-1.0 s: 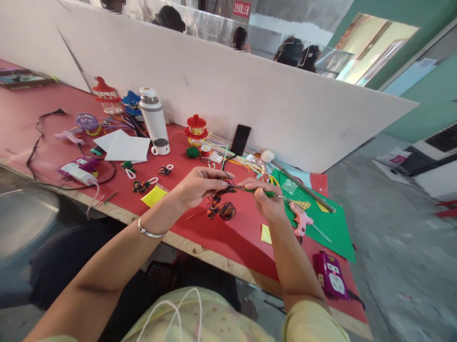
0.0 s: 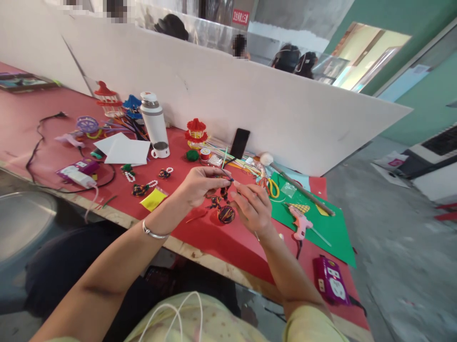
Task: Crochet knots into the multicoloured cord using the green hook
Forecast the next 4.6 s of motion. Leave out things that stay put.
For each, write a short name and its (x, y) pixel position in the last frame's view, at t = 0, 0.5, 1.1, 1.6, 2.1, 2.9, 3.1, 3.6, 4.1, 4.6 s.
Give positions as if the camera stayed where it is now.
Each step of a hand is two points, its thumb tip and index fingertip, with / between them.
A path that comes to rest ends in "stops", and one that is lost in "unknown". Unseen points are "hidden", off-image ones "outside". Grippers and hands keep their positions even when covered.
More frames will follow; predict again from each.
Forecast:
green crochet hook: (246, 211) (265, 200) (255, 196) (250, 197) (257, 196) (256, 190) (258, 189) (259, 189) (258, 186) (262, 187)
multicoloured crocheted cord: (222, 194) (215, 200) (218, 198) (218, 193) (213, 196) (226, 194) (222, 192) (227, 190) (223, 195) (223, 198)
left hand: (234, 183)/(230, 177) (228, 193)/(229, 187) (234, 185)/(231, 174) (229, 180)/(229, 172) (226, 187)/(229, 177) (239, 186)/(236, 175) (233, 181)/(233, 174) (233, 183)/(232, 177) (230, 184)/(234, 181) (230, 189)/(233, 186)
right hand: (232, 203)/(228, 196) (250, 198)/(242, 197) (242, 191)/(234, 184) (235, 198)/(235, 186) (242, 202)/(237, 189) (243, 187)/(239, 180) (248, 184)/(241, 179) (247, 184)/(240, 178) (257, 181)/(247, 183) (257, 185)/(246, 188)

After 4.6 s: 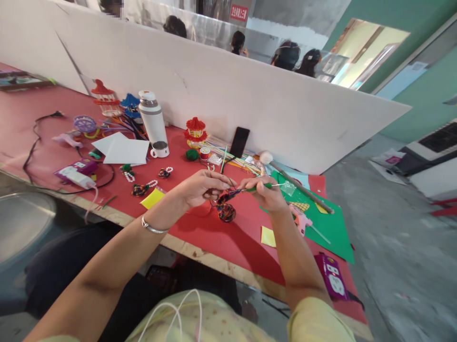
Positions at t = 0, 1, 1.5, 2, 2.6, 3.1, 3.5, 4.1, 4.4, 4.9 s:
green crochet hook: (263, 186) (246, 209) (252, 207) (264, 192) (269, 160) (251, 150) (251, 137) (239, 137) (243, 141) (244, 145)
multicoloured crocheted cord: (224, 198) (215, 194) (219, 196) (222, 203) (232, 176) (231, 163) (227, 156) (217, 150) (217, 147) (221, 149)
left hand: (231, 189)/(234, 186) (232, 182)/(229, 176) (225, 189)/(229, 182) (224, 197)/(230, 193) (239, 165)/(245, 161) (237, 149)/(241, 149) (230, 143)/(233, 141) (224, 137)/(225, 134) stops
right hand: (258, 185)/(247, 188) (230, 202)/(226, 193) (233, 204)/(229, 196) (253, 187)/(244, 191) (259, 157)/(251, 161) (252, 144)/(246, 150) (245, 132)/(238, 140) (240, 130)/(232, 136) (231, 138)/(230, 135) (231, 140)/(229, 135)

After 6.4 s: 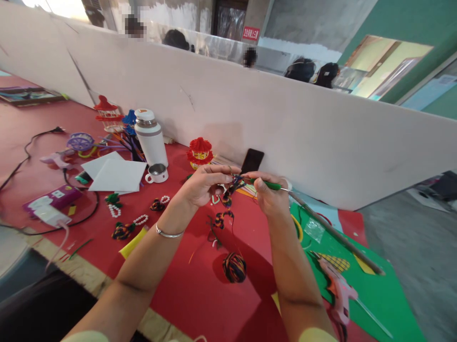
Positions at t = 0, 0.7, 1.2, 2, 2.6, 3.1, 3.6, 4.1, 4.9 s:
green crochet hook: (267, 184) (259, 193) (265, 190) (274, 192) (261, 190) (263, 191) (263, 186) (271, 190) (264, 184)
left hand: (234, 180)/(239, 172) (238, 175)/(234, 163) (236, 179)/(237, 170) (232, 185)/(236, 179) (237, 176)/(238, 171) (242, 170)/(238, 165) (241, 172)/(236, 162) (237, 175)/(237, 164) (236, 174)/(236, 162)
right hand: (253, 180)/(250, 175) (239, 184)/(237, 178) (247, 190)/(245, 180) (255, 191)/(253, 186) (243, 181)/(242, 175) (246, 178)/(244, 173) (248, 181)/(248, 174) (250, 188)/(251, 178) (255, 181)/(249, 175)

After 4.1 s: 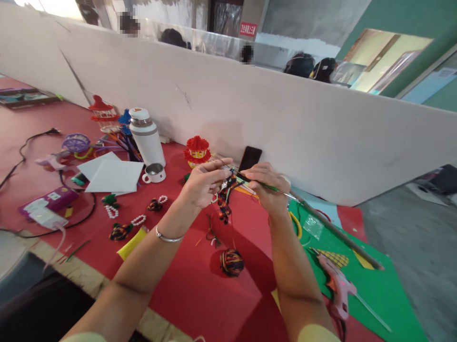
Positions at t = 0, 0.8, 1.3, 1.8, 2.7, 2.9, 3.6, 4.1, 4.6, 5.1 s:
green crochet hook: (267, 187) (260, 182) (256, 181) (256, 182) (267, 191) (268, 193) (275, 196) (274, 193) (265, 186) (259, 191)
multicoloured crocheted cord: (224, 199) (227, 192) (230, 194) (229, 194) (216, 202) (214, 203) (223, 203) (215, 206) (224, 198) (224, 198)
left hand: (232, 173)/(232, 162) (232, 172)/(232, 160) (234, 169)/(232, 159) (233, 169)/(230, 160) (229, 175)/(231, 167) (231, 181)/(234, 173) (237, 188)/(240, 175) (235, 187)/(239, 177) (242, 181)/(240, 168) (238, 174)/(234, 161)
right hand: (246, 186)/(246, 176) (250, 179)/(244, 173) (248, 173)/(242, 169) (248, 174)/(242, 170) (244, 191)/(243, 181) (246, 197)/(246, 186) (251, 198)/(249, 188) (252, 198)/(249, 190) (246, 182)/(244, 176) (240, 182)/(237, 177)

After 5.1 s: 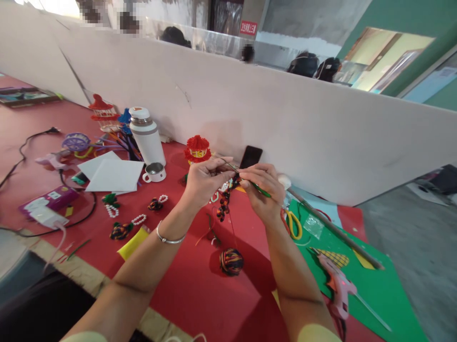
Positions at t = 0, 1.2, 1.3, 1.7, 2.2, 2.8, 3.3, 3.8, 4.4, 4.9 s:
green crochet hook: (260, 190) (265, 182) (268, 183) (265, 189) (267, 191) (268, 184) (278, 205) (310, 283) (301, 281) (330, 278)
multicoloured crocheted cord: (225, 198) (220, 202) (217, 205) (216, 203) (224, 199) (228, 207) (228, 237) (243, 268) (259, 275) (247, 276)
left hand: (238, 174)/(234, 160) (236, 185)/(240, 177) (234, 185)/(238, 180) (232, 179)/(235, 176) (233, 182)/(236, 176) (236, 185)/(239, 181) (241, 202)/(240, 185) (266, 241)/(252, 205) (272, 242)/(261, 212) (258, 240)/(253, 208)
right hand: (240, 181)/(238, 176) (258, 181)/(249, 182) (256, 183)/(249, 185) (245, 184)/(240, 183) (246, 188)/(242, 184) (256, 182)/(250, 183) (264, 198)/(255, 195) (267, 265)/(262, 252) (267, 259)/(271, 260) (293, 274)/(281, 251)

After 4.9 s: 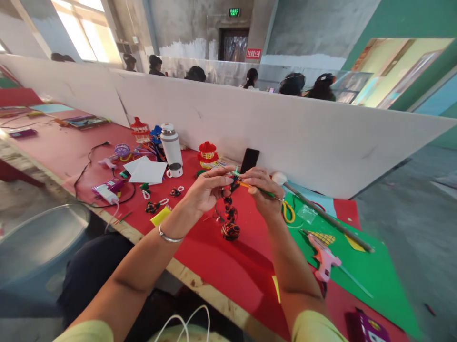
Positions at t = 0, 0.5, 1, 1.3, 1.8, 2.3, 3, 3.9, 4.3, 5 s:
green crochet hook: (264, 192) (268, 194) (272, 192) (266, 187) (262, 194) (269, 191) (278, 197) (270, 193) (271, 193) (280, 194)
multicoloured crocheted cord: (228, 201) (221, 202) (223, 203) (227, 201) (234, 192) (230, 199) (225, 202) (237, 197) (237, 198) (225, 204)
left hand: (232, 180)/(233, 169) (229, 183)/(233, 173) (230, 187)/(236, 178) (236, 186)/(239, 175) (242, 177)/(238, 165) (237, 180)/(238, 170) (236, 185)/(240, 174) (246, 176)/(240, 160) (243, 179)/(241, 164) (236, 187)/(241, 172)
right hand: (247, 191)/(243, 183) (246, 195)/(243, 186) (253, 193)/(249, 190) (254, 186)/(246, 185) (244, 185)/(242, 180) (251, 192)/(249, 183) (255, 197)/(251, 188) (248, 186)/(248, 180) (252, 191)/(252, 182) (260, 199)/(256, 191)

